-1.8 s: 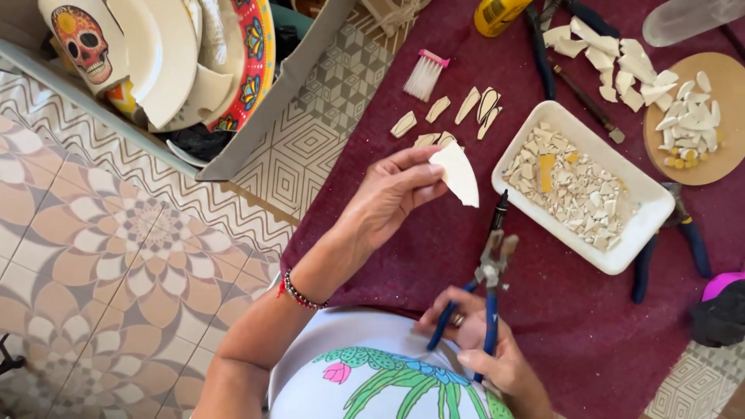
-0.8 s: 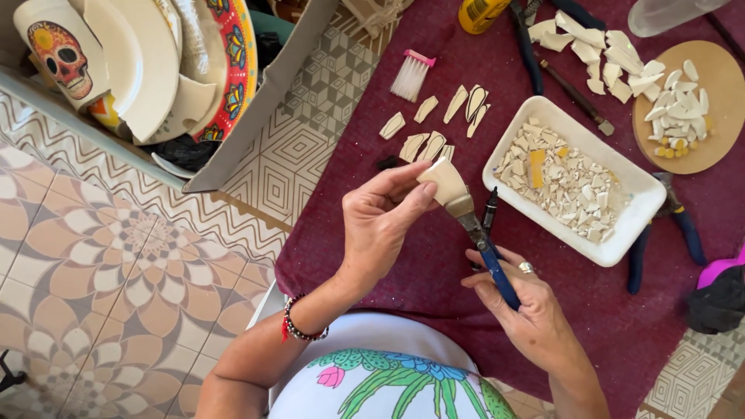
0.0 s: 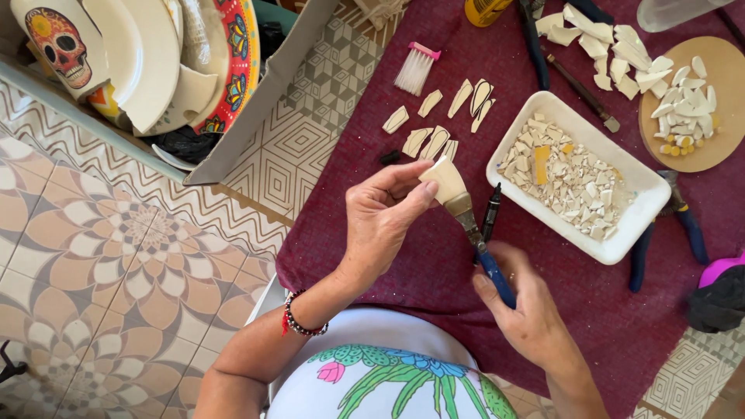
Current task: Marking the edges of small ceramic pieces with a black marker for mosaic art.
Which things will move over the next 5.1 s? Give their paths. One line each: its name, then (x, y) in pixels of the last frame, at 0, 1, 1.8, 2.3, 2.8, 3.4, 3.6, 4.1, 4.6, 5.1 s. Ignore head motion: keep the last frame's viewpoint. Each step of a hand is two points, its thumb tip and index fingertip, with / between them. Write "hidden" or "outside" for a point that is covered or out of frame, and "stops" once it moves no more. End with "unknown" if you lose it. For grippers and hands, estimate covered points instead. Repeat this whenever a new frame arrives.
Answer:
blue-handled tile nippers: (480, 248) (434, 257) (442, 251) (620, 7) hidden hidden hidden hidden hidden hidden
black permanent marker: (490, 218) (490, 218) (490, 218) (490, 218) (490, 218) (531, 246) (550, 249) (503, 344) (527, 333) (513, 195)
tapered cream ceramic shard: (443, 179) (418, 187) (420, 170) (427, 132) (430, 161) (459, 188) (449, 192) (440, 201) (447, 198) (445, 192)
curved cream ceramic shard: hidden hidden hidden (448, 153) (450, 168) (478, 194) (466, 204) stops
left hand: (436, 187)/(435, 165) (385, 165)/(442, 145) (434, 153)/(453, 145) (450, 111)/(464, 106) (455, 155)/(465, 140) (480, 205)/(474, 172) (458, 201)/(462, 159) (438, 327)/(432, 305) (439, 223)/(450, 205) (437, 227)/(444, 208)
right hand: (477, 282)/(479, 263) (418, 299)/(421, 293) (449, 311)/(450, 241) (591, 67)/(624, 19) unknown

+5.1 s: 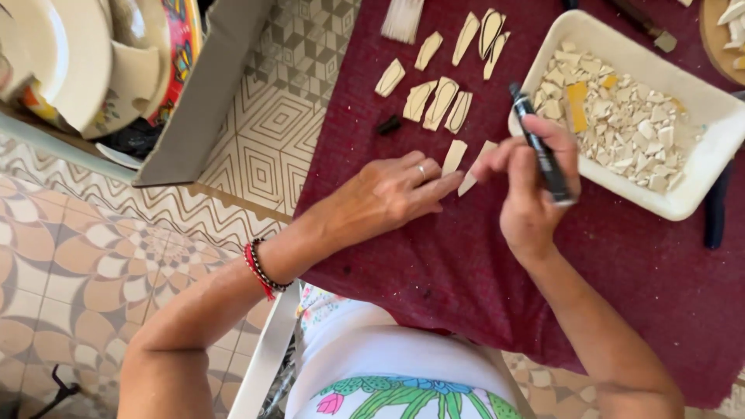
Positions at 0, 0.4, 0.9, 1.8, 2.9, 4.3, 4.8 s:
black permanent marker: (540, 145) (506, 179) (525, 158) (527, 163) (560, 158) (571, 166) (553, 180)
tapered cream ceramic shard: (453, 158) (457, 155) (457, 157) (450, 151) (445, 146) (476, 171) (470, 172)
left hand: (448, 202)/(453, 178) (457, 199)/(450, 197) (451, 220)/(443, 215) (444, 204)/(436, 203) (450, 177)/(458, 166) (459, 217)/(463, 222) (471, 227)/(470, 211)
right hand: (530, 152)/(521, 130) (475, 190)/(475, 175) (504, 160)/(503, 137) (483, 149)/(496, 146) (526, 142)/(533, 126) (528, 151)/(537, 139) (508, 169)/(513, 163)

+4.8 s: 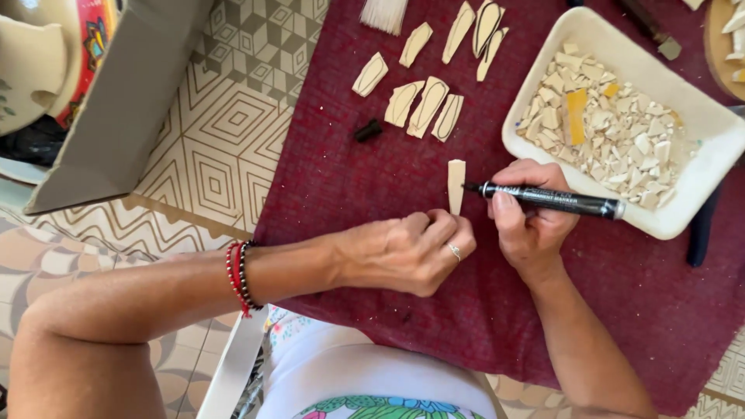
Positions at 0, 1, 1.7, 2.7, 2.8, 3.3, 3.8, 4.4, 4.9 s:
black permanent marker: (545, 199) (537, 186) (534, 186) (543, 186) (547, 187) (535, 184) (531, 185) (529, 188) (529, 193)
left hand: (454, 249)/(453, 230) (435, 252)/(433, 228) stops
right hand: (496, 185)/(502, 177) (493, 166)/(500, 163) (489, 165)/(498, 162) (495, 168)/(505, 168) (498, 168)/(507, 169) (490, 165)/(497, 164) (488, 167)/(495, 163) (480, 175)/(492, 169) (482, 180)/(492, 175)

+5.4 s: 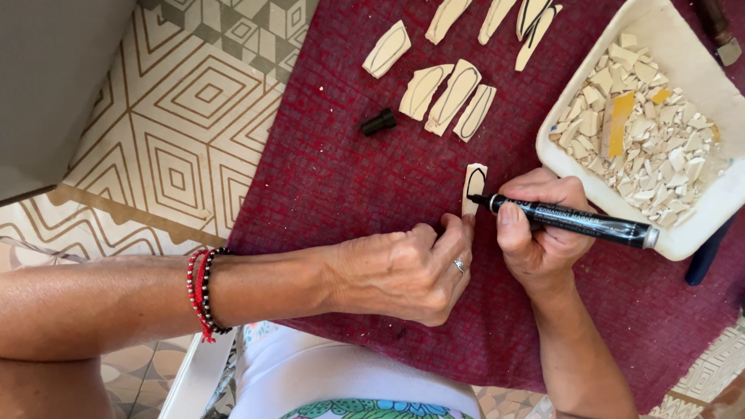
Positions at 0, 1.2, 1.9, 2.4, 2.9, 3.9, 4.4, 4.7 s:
black permanent marker: (563, 218) (560, 225) (599, 234) (586, 212) (581, 215) (567, 226) (563, 227) (603, 238)
left hand: (450, 278)/(443, 250) (449, 282)/(447, 250) (458, 270)/(458, 246) (458, 267)/(459, 245) (458, 267)/(458, 245) (458, 269)/(458, 247) (457, 268)/(460, 245) (465, 262)/(468, 245)
right hand: (505, 196)/(516, 192) (496, 211)/(506, 208) (533, 209)/(537, 206) (535, 191)/(542, 189) (528, 193)/(535, 192) (511, 211)/(512, 211) (506, 216)/(509, 216) (543, 221)/(542, 218)

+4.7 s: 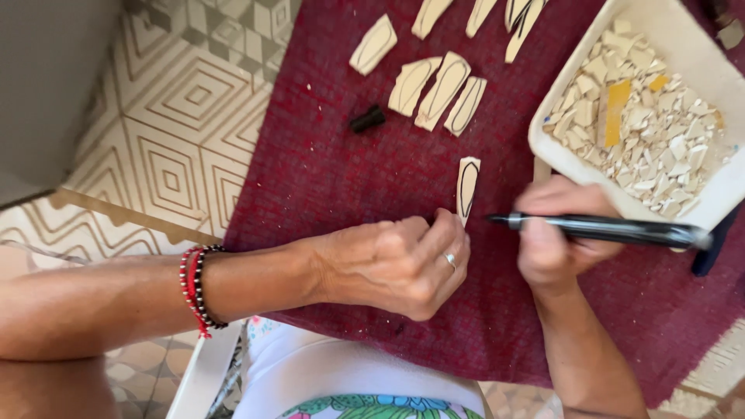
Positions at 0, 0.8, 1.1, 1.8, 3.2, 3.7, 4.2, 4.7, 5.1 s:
black permanent marker: (597, 228) (689, 245) outside (675, 248) (599, 208) (604, 208) (592, 208) (619, 221) (565, 217)
tapered cream ceramic shard: (467, 187) (511, 81) (500, 97) stops
curved cream ceramic shard: (541, 170) (541, 170) (541, 170) (472, 222) hidden (462, 216) (457, 200) (461, 206) (452, 215)
left hand: (457, 255)/(461, 238) (486, 139)/outside (512, 172)/(502, 182) (461, 265)/(470, 242) (482, 228)/(467, 239) (433, 268)/(477, 257) (431, 239)/(439, 250) (469, 260)/(466, 246) (470, 290)/(493, 256)
right hand: (536, 212)/(536, 209) (683, 219)/(687, 206) outside (664, 232)/(661, 171) (571, 184)/(574, 163) (575, 185)/(577, 164) (564, 181)/(565, 165) (596, 206)/(589, 152) (517, 195)/(523, 184)

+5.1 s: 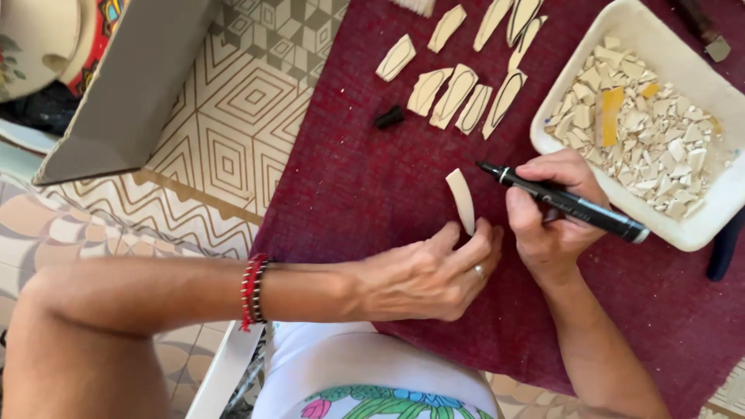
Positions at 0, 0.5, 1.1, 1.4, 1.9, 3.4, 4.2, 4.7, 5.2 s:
curved cream ceramic shard: (462, 200) (471, 187) stops
left hand: (478, 266)/(499, 237) (472, 274)/(478, 245) (456, 265)/(465, 234) stops
right hand: (520, 183)/(525, 174) (510, 186)/(527, 182) (502, 190)/(519, 186) (502, 187)/(518, 184) (501, 182)/(518, 179) (515, 173)/(528, 176) (514, 180)/(526, 185) (511, 187)/(521, 193) (503, 197)/(514, 203)

